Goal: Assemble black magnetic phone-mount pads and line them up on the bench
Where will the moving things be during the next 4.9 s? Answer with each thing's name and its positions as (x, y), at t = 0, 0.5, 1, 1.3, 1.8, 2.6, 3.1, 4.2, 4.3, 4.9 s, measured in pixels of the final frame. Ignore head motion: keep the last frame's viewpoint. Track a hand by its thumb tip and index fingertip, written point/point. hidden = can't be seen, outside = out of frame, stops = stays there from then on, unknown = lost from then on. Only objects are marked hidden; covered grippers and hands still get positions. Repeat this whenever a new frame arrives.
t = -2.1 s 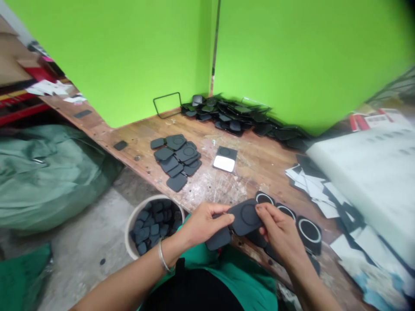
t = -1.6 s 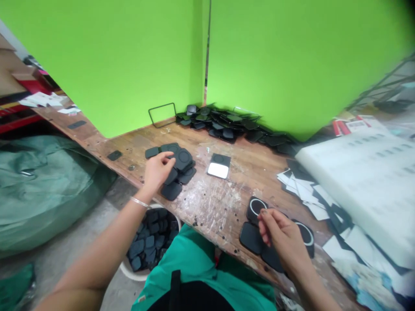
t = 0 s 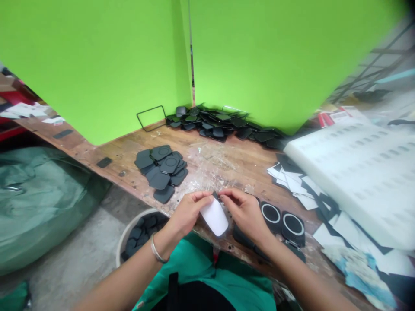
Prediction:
white backing paper: (215, 216) (216, 206) (214, 175) stops
black adhesive pad with embossed circle: (216, 197) (231, 193) (293, 188) (272, 198) (268, 208) (232, 209) (251, 207) (235, 226) stops
black hinged mount with magnet ring: (244, 226) (244, 226) (244, 226) (251, 214) (216, 208) (210, 220) (213, 220) (217, 240) stops
left hand: (217, 198)/(216, 198) (212, 197)/(214, 196) (211, 174)/(210, 165) (259, 232)/(260, 225) (220, 215)/(217, 191) (217, 214)/(219, 199) (217, 226)/(222, 211) (226, 238)/(234, 228) stops
right hand: (222, 195)/(217, 197) (238, 188)/(239, 194) (295, 191)/(292, 189) (283, 200)/(282, 194) (272, 205)/(277, 192) (238, 210)/(244, 193) (258, 203)/(263, 210) (241, 217)/(251, 226) stops

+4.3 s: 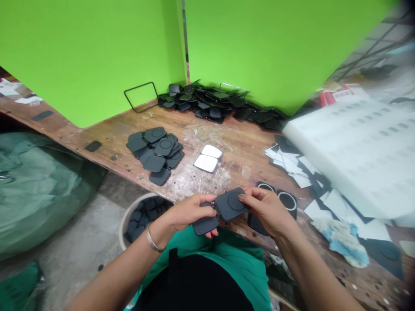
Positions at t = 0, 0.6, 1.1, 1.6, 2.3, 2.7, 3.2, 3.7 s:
black hinged mount with magnet ring: (213, 217) (212, 217) (213, 215) (214, 214) (214, 214) (215, 216) (217, 215) (222, 216)
left hand: (222, 215)/(229, 206) (221, 214)/(228, 206) (224, 208)/(227, 206) (221, 205)/(226, 203) (220, 207)/(226, 202) (222, 210)/(227, 207) (225, 216)/(225, 211) (221, 196)/(209, 213)
right hand: (237, 195)/(248, 204) (236, 194)/(246, 204) (234, 193)/(243, 202) (236, 193)/(242, 202) (237, 194)/(240, 203) (237, 197)/(242, 204) (231, 198)/(234, 193) (250, 183)/(246, 199)

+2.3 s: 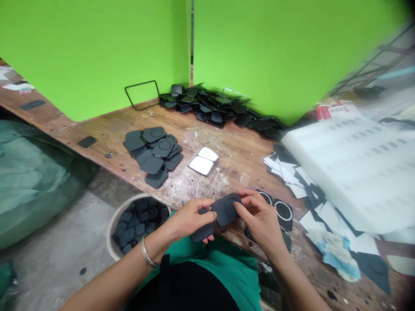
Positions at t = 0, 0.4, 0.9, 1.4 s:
left hand: (219, 215)/(224, 210) (220, 218)/(225, 214) (224, 225)/(223, 219) (220, 204)/(207, 220)
right hand: (236, 202)/(239, 211) (236, 205)/(241, 213) (231, 207)/(233, 201) (250, 191)/(244, 207)

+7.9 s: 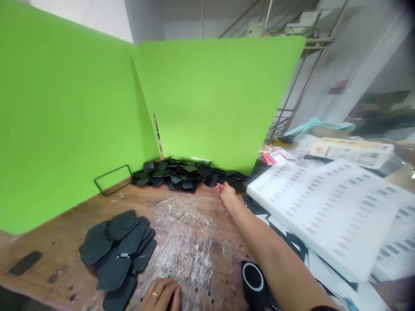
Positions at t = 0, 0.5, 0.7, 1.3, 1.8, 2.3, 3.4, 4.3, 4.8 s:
plain black hinged mount: hidden (208, 201) (203, 272) (216, 283) (216, 273) (212, 280) (211, 283) (201, 258) (192, 240)
right hand: (221, 177)/(220, 180) (212, 209)/(211, 215) (223, 258)/(230, 265) (262, 289)/(250, 281) (232, 301)/(216, 281) (271, 269)/(264, 269) (270, 233)/(270, 239) (267, 235)/(268, 235) (265, 254)/(263, 254)

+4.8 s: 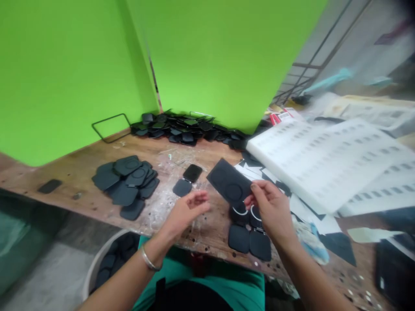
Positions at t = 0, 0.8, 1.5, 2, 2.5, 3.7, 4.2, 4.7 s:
black hinged mount with magnet ring: (239, 227) (239, 227) (239, 227) (239, 227) (239, 227) (235, 219) (213, 213) (209, 214)
black adhesive pad with embossed circle: (228, 182) (191, 206) (185, 189) (177, 235) (165, 243) (206, 271) (182, 261) (170, 246)
black adhesive pad with embossed circle: hidden (196, 222) (210, 237) (219, 202) (204, 234) hidden outside (224, 221)
left hand: (209, 203)/(207, 193) (191, 207)/(195, 212) (194, 199)/(192, 195) (208, 216)/(207, 211) (207, 222)/(207, 216) (234, 240)/(238, 223) (208, 228)/(215, 218) (212, 223)/(205, 224)
right hand: (251, 184)/(249, 186) (206, 214)/(200, 212) (233, 256)/(224, 247) (201, 232)/(198, 211) (207, 211)/(206, 217) unknown

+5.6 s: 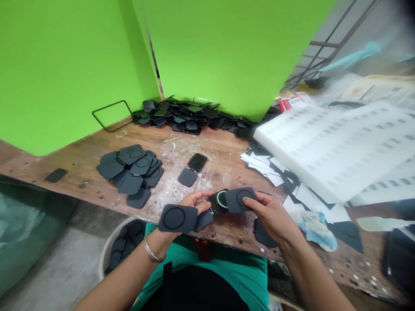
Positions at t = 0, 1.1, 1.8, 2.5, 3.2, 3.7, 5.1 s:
black hinged mount with magnet ring: (211, 210) (214, 230) (214, 230) (214, 230) (213, 229) (213, 233) hidden
black adhesive pad with embossed circle: (178, 218) (175, 231) (176, 231) (177, 233) (182, 244) (176, 236) (130, 206)
black adhesive pad with embossed circle: (241, 200) (229, 217) (229, 217) (230, 217) (228, 217) (231, 220) hidden
left hand: (212, 201)/(214, 193) (220, 218)/(222, 206) (219, 218)/(223, 207) (221, 217)/(222, 209) (217, 221)/(220, 212) (216, 219)/(218, 210) (145, 168)/(147, 166)
right hand: (243, 199)/(237, 196) (230, 216)/(227, 216) (230, 216)/(227, 215) (231, 215)/(229, 217) (230, 214)/(230, 217) (229, 218)/(237, 204) (221, 208)/(220, 210)

